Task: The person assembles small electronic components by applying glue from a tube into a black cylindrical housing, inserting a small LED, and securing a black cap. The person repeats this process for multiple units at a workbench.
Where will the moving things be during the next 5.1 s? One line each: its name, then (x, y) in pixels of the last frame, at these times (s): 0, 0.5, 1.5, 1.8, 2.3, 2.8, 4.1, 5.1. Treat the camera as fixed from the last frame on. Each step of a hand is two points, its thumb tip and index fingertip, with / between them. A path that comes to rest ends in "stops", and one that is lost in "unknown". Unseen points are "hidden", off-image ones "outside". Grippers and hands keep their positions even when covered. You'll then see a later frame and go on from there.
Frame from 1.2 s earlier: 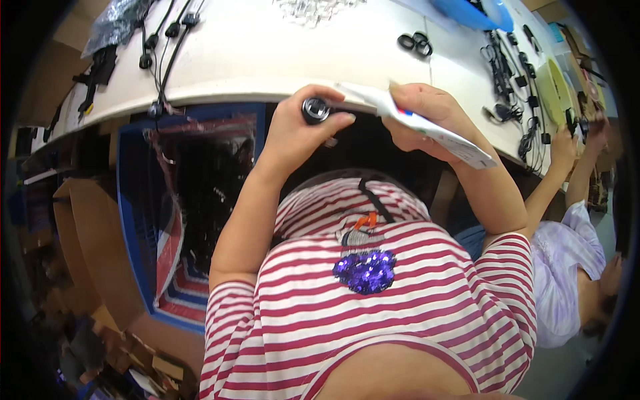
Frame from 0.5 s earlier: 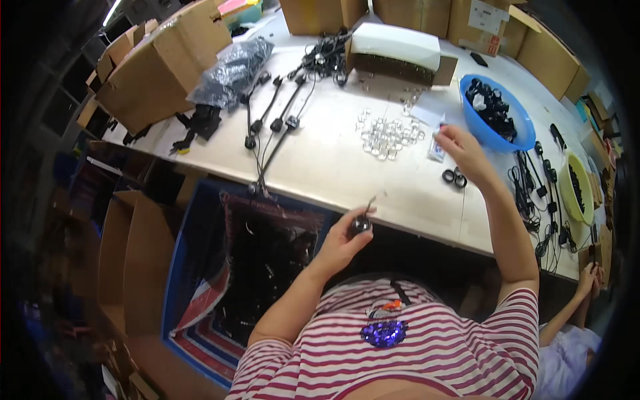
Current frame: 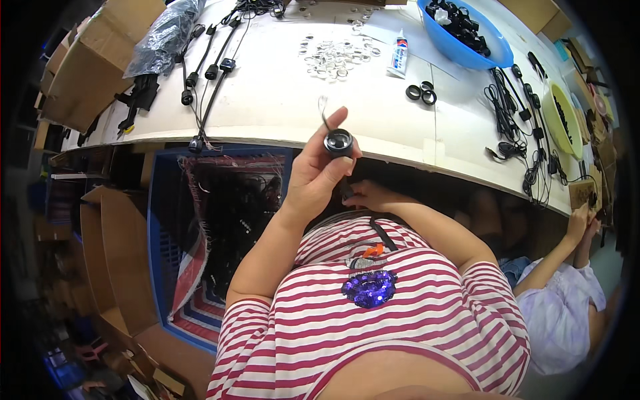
black cylindrical housing: (338, 144) (352, 159) (303, 148) (317, 143) (348, 150) (344, 151) (350, 152) (366, 161)
small clear lens: hidden hidden (360, 110) (356, 110) (352, 144) (346, 147) (352, 147) hidden
black ring cap: (429, 97) (429, 97) (429, 97) (429, 97) (429, 97) (429, 98) (380, 124) (377, 155)
left hand: (349, 161)/(341, 113) (363, 176)/(366, 137) (302, 160)/(321, 137) (319, 157)/(335, 141) (352, 161)/(356, 156) (350, 162)/(356, 152) (354, 164)/(359, 153) (369, 178)/(371, 166)
right hand: (346, 208)/(345, 201) (343, 206)/(347, 208) (357, 106)/(361, 104) (357, 115)/(361, 105) (362, 153)/(350, 136) (428, 105)/(432, 86) (382, 138)/(374, 118) (381, 172)/(373, 145)

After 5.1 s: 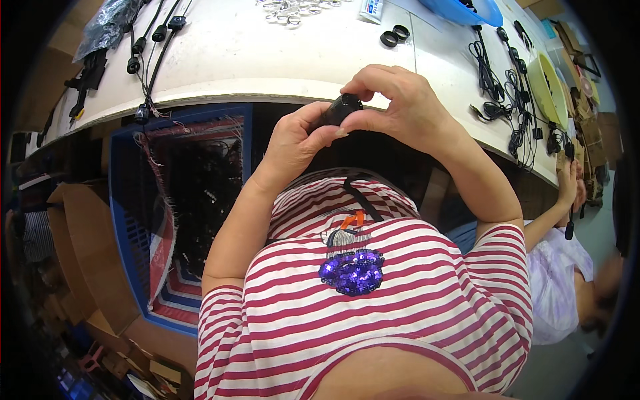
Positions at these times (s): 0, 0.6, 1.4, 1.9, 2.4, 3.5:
black cylindrical housing: (338, 111) (346, 121) (324, 92) (329, 101) (341, 107) (350, 112)
small clear lens: hidden (361, 116) (329, 86) (336, 96) hidden hidden
black ring cap: (351, 103) (373, 110) (368, 81) (366, 67) (354, 99) (365, 102)
left hand: (341, 131)/(343, 118) (351, 138)/(350, 123) (329, 107)/(334, 101) (335, 117)/(337, 102) (349, 126)/(347, 112) (360, 130)/(355, 107)
right hand: (356, 123)/(346, 92) (369, 130)/(349, 97) (367, 66)/(361, 49) (372, 81)/(361, 57) (356, 116)/(347, 85) (367, 118)/(366, 85)

